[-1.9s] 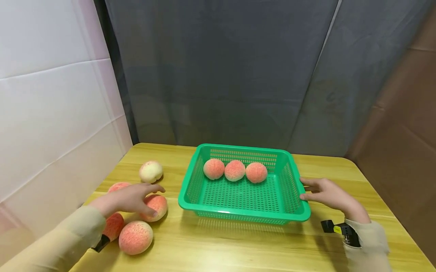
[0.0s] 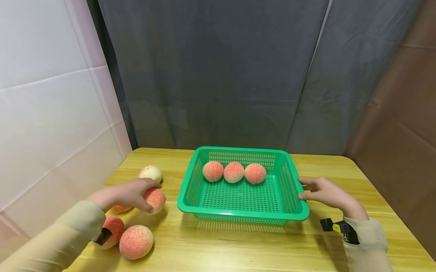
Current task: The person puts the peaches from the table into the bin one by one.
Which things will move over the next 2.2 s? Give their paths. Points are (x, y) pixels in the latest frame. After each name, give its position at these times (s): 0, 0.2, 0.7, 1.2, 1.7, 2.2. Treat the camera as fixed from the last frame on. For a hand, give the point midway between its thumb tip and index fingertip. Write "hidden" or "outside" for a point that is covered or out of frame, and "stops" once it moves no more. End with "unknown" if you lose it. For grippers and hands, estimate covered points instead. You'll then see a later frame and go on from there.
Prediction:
pink peach: (154, 200) (152, 196) (147, 186) (148, 181) (158, 174) hidden
left hand: (149, 199) (147, 196) (143, 185) (144, 179) (154, 173) unknown

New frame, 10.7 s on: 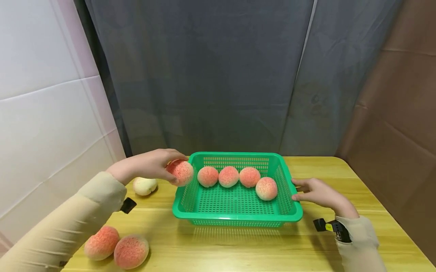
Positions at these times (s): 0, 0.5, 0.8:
pink peach: (180, 172) (206, 174) hidden
left hand: (174, 171) (200, 173) unknown

